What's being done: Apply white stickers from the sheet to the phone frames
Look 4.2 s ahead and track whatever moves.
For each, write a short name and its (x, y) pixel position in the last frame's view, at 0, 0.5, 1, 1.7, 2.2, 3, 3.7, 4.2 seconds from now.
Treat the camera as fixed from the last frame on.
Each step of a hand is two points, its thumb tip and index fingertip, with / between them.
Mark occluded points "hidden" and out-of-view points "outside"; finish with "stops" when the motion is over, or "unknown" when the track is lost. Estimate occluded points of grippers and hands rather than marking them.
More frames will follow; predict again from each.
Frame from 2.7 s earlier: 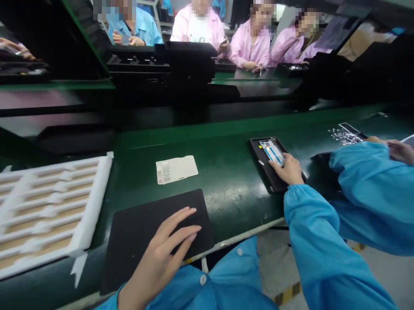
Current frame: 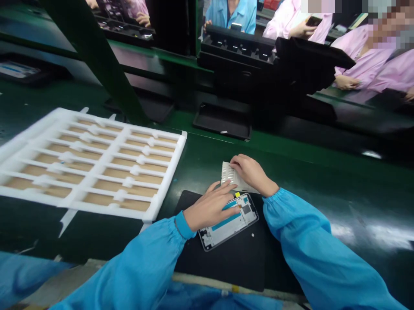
phone frame with blue strips: (228, 221) (227, 222) (230, 221) (234, 222) (252, 232) (284, 251) (280, 250) (274, 245)
left hand: (241, 211)/(234, 208) (241, 211)/(234, 208) (242, 211)/(233, 208) (242, 211)/(233, 208) (243, 215)/(235, 211) (241, 231)/(248, 231) (250, 232)/(243, 232) (235, 242)/(249, 234)
right hand: (233, 163)/(231, 167) (233, 162)/(231, 166) (234, 161)/(235, 165) (248, 154)/(250, 155) (281, 187)/(281, 187) (265, 232)/(266, 229) (266, 230)/(260, 232) (266, 237)/(254, 234)

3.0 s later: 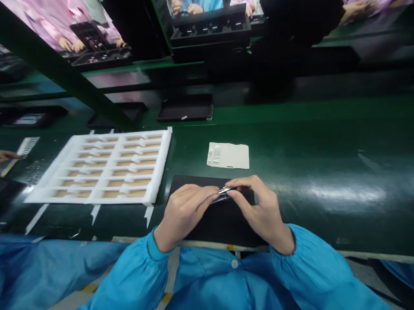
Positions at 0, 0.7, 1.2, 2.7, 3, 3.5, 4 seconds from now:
phone frame with blue strips: (219, 195) (220, 196) (214, 194) (190, 178) (179, 185) (172, 190) (162, 192)
left hand: (213, 196)/(219, 194) (216, 194)/(217, 197) (210, 206)/(220, 197) (213, 170)/(218, 168) (210, 194)/(214, 190) (207, 197)/(210, 193) (204, 200)/(209, 196)
right hand: (231, 191)/(231, 189) (239, 192)/(229, 193) (239, 198)/(221, 195) (217, 139)/(224, 139) (227, 191)/(221, 184) (220, 193)/(215, 192) (216, 200)/(209, 195)

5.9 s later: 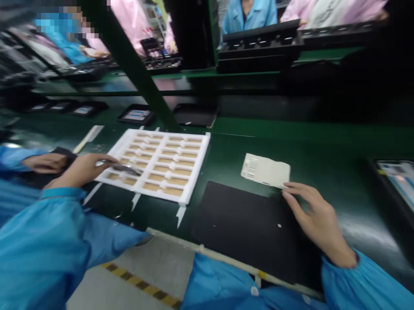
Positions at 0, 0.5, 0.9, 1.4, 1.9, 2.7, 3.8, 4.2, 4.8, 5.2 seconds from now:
phone frame with blue strips: (120, 167) (137, 165) (137, 165) hidden hidden hidden hidden hidden hidden hidden
phone frame with blue strips: (401, 179) outside (323, 196) (250, 195) (239, 202) (240, 204) (268, 217) (264, 218) (259, 218) (250, 214)
black plastic tray: (397, 191) (397, 191) (397, 191) outside (260, 118) (230, 119) stops
left hand: (120, 160)/(116, 162) (198, 178)/(205, 171) (308, 219)/(300, 193) (257, 185)/(252, 192) (253, 192)/(252, 192) (255, 195)/(250, 196) (262, 225)/(267, 221) (257, 217)/(262, 215) (261, 217)/(264, 214) (250, 211)/(262, 208)
right hand: (287, 197)/(284, 193) (404, 196)/outside (310, 215)/(339, 200) outside (274, 134)/(270, 129) (265, 180)/(263, 183) (272, 223)/(270, 222) (287, 222)/(286, 225) (285, 226)/(270, 218) (278, 196)/(275, 194)

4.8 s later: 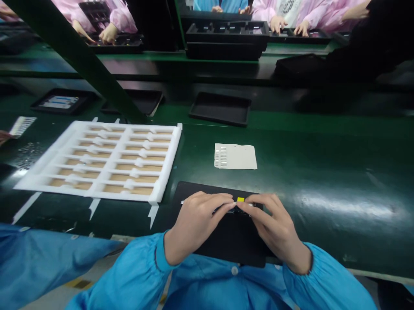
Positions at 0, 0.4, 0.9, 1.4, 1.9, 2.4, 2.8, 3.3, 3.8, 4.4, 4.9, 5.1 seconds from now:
phone frame with blue strips: (225, 207) (223, 206) (212, 192) (211, 189) (211, 190) (217, 198) (220, 202) (215, 206) (209, 207) (209, 212) (213, 209) (209, 219)
left hand: (231, 205)/(234, 201) (221, 200)/(233, 195) (216, 178)/(221, 178) (216, 176)/(221, 177) (216, 176)/(222, 177) (216, 192)/(226, 189) (211, 205)/(226, 200) (211, 210)/(219, 204) (202, 213)/(209, 208) (203, 216)/(208, 212) (204, 212)/(211, 206) (193, 218)/(205, 213)
right hand: (253, 209)/(239, 204) (246, 183)/(243, 181) (216, 149)/(215, 153) (221, 151)/(216, 154) (227, 142)/(229, 146) (244, 169)/(244, 163) (244, 187)/(244, 188) (229, 206)/(221, 200) (222, 206)/(214, 204) (221, 217)/(214, 201) (229, 221)/(218, 213) (261, 204)/(259, 192)

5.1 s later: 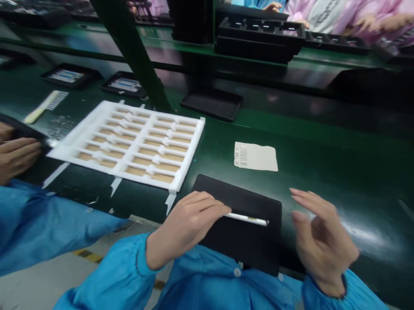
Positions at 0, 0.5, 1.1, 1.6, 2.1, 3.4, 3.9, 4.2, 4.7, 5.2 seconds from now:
sticker sheet: (256, 157) (256, 157) (256, 157) (255, 157) (251, 156) (255, 168) (258, 169) (257, 169) (265, 161) (255, 166)
phone frame with blue strips: (234, 216) (94, 160) (84, 154) (86, 152) hidden hidden hidden hidden hidden hidden
left hand: (218, 212)/(231, 210) (80, 160)/(86, 154) (77, 149)/(82, 142) (250, 158)/(255, 139) (244, 155)/(243, 152) (256, 152)/(253, 154) (258, 148)/(257, 147) (260, 161)/(259, 150) (255, 143)/(253, 158) (257, 152)/(254, 156)
right hand: (292, 212)/(293, 199) (280, 209)/(277, 202) (287, 197)/(284, 190) (270, 172)/(273, 164) (269, 155)/(275, 148) (267, 167)/(266, 167) (274, 169)/(270, 176) (274, 172)/(272, 178) (284, 171)/(282, 175) (271, 169)/(278, 148)

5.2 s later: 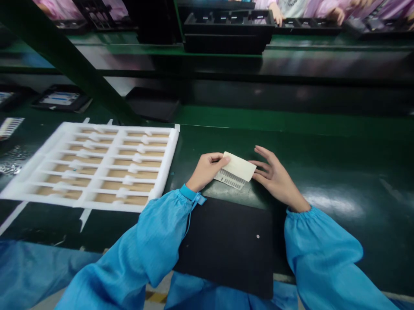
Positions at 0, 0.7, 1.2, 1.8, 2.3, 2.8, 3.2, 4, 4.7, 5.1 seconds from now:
sticker sheet: (235, 171) (235, 168) (234, 167) (238, 166) (236, 163) (239, 162) (239, 164) (238, 164) (240, 165) (237, 169)
left hand: (233, 158)/(233, 160) (233, 155)/(233, 159) (227, 150)/(230, 162) (226, 150)/(232, 153) (231, 153)/(231, 147) (234, 158)/(231, 147) (234, 158)/(232, 148) (234, 157)/(229, 151) (233, 156)/(229, 146) (239, 161)/(235, 151)
right hand: (250, 173)/(255, 149) (249, 166)/(250, 170) (245, 169)/(249, 172) (258, 162)/(257, 166) (250, 164)/(250, 165) (251, 163)/(250, 165) (251, 163)/(251, 166) (251, 164)/(252, 168) (252, 166)/(253, 170) (249, 168)/(250, 171)

